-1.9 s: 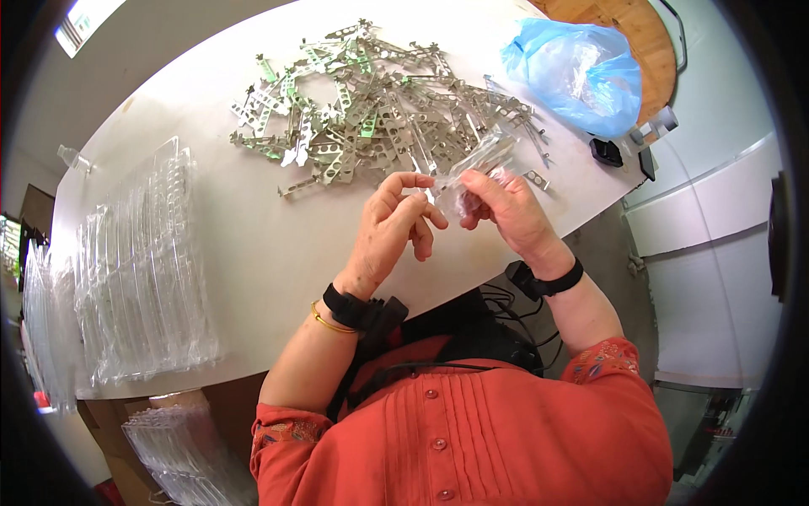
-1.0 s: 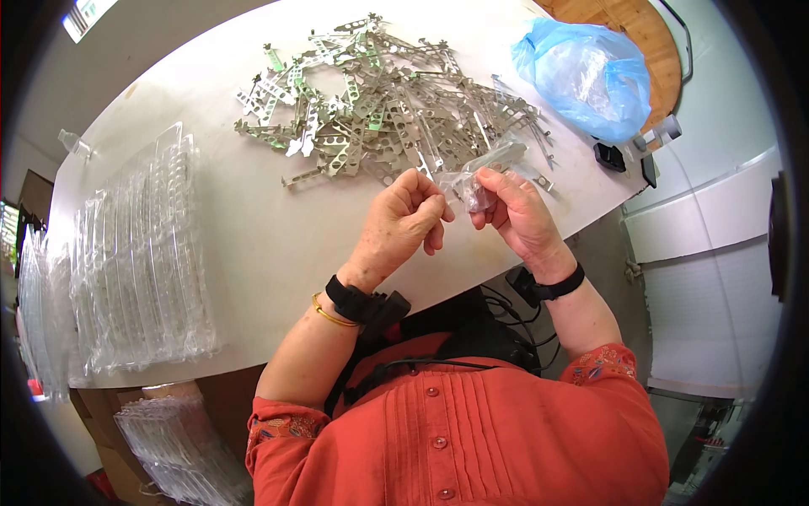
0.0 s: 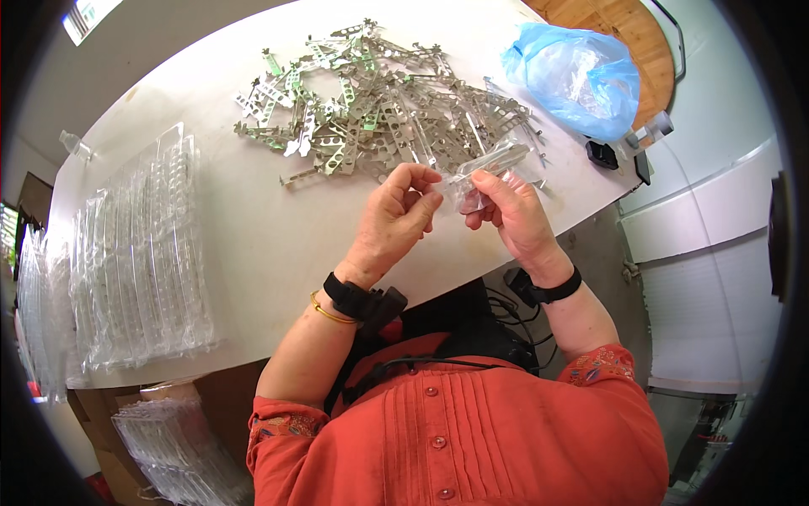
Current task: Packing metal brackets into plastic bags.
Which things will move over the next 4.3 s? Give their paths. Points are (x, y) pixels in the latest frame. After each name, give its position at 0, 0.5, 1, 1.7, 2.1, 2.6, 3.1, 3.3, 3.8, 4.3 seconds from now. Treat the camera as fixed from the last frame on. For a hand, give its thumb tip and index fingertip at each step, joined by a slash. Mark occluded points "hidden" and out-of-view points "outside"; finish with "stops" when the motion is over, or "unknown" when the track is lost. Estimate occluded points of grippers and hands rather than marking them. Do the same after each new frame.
small clear plastic bag: (479, 175) (474, 178) (477, 176) (483, 180) (473, 181) (474, 192) (472, 184) stops
perforated metal bracket: (488, 163) (484, 168) (489, 166) (490, 172) (473, 180) (471, 187) (471, 179) (467, 176) (465, 181) (469, 184)
left hand: (437, 193)/(436, 186) (428, 186)/(429, 181) (434, 186)/(437, 192) (423, 183)/(431, 181) (452, 203)/(445, 207) (446, 203)/(442, 215) (436, 192)/(447, 202) (434, 190)/(444, 195) (433, 183)/(437, 184) (417, 180)/(420, 184)
right hand: (482, 173)/(469, 191) (475, 180)/(464, 198) (486, 172)/(471, 187) (486, 178)/(472, 191) (458, 197)/(446, 205) (502, 178)/(499, 168) (511, 171)/(495, 171) (506, 176)/(490, 178) (499, 179)/(497, 177) (513, 176)/(510, 173)

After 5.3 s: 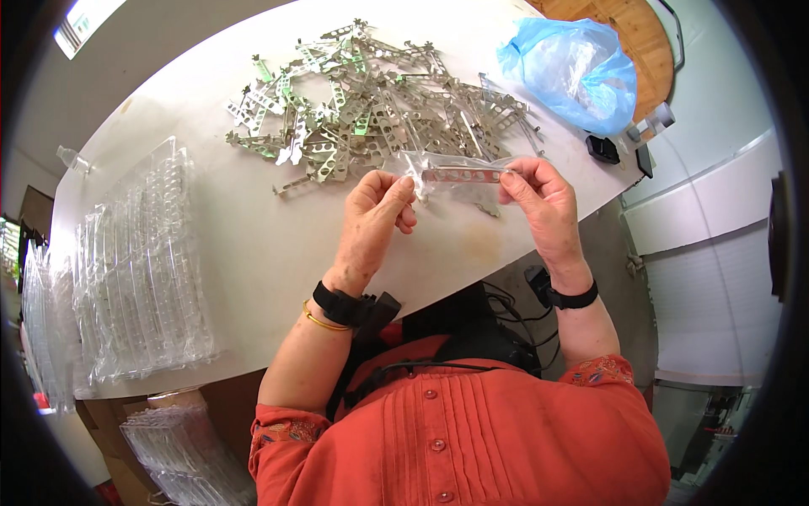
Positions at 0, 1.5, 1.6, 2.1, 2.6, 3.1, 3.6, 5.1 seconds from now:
small clear plastic bag: (451, 175) (442, 191) (445, 195) (456, 199) (449, 191) (450, 188) (453, 192) (454, 198)
perforated metal bracket: (463, 176) (454, 198) (456, 203) (458, 204) (453, 198) (452, 195) (455, 198) (448, 207)
left hand: (406, 181)/(407, 192) (425, 197)/(417, 177) (427, 199)/(421, 180) (414, 189)/(417, 183) (404, 180)/(408, 178) (414, 187)/(413, 185) (417, 187)/(416, 195) (417, 189)/(422, 190)
right hand: (509, 176)/(506, 171) (499, 188)/(495, 183) (503, 182)/(496, 180) (508, 176)/(497, 179) (491, 209)/(492, 174) (488, 206)/(485, 175) (496, 203)/(490, 179) (482, 206)/(488, 202)

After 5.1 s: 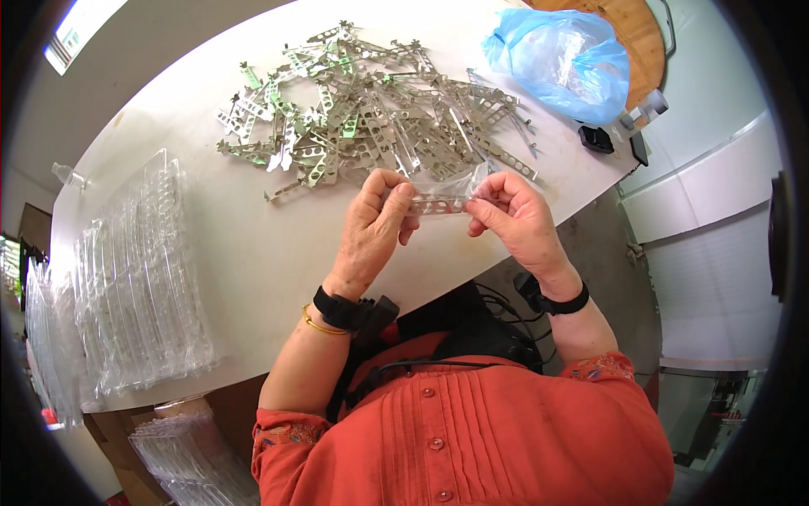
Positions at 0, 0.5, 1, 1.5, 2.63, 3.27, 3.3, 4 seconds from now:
small clear plastic bag: (445, 196) (458, 188) (462, 193) (467, 199) (462, 198) (458, 198) (459, 200) (448, 181)
perforated metal bracket: (440, 205) (455, 195) (463, 199) (469, 199) (465, 201) (466, 206) (465, 207) (454, 192)
left hand: (407, 189)/(413, 190) (434, 220)/(434, 174) (433, 215)/(436, 186) (412, 188)/(422, 186) (406, 192)/(415, 188) (432, 204)/(423, 176) (437, 210)/(427, 177) (425, 205)/(427, 199)
right hand: (474, 202)/(480, 198) (502, 188)/(504, 184) (488, 205)/(491, 190) (494, 201)/(501, 191) (493, 206)/(502, 192) (486, 206)/(493, 196) (484, 208)/(492, 197) (503, 184)/(495, 186)

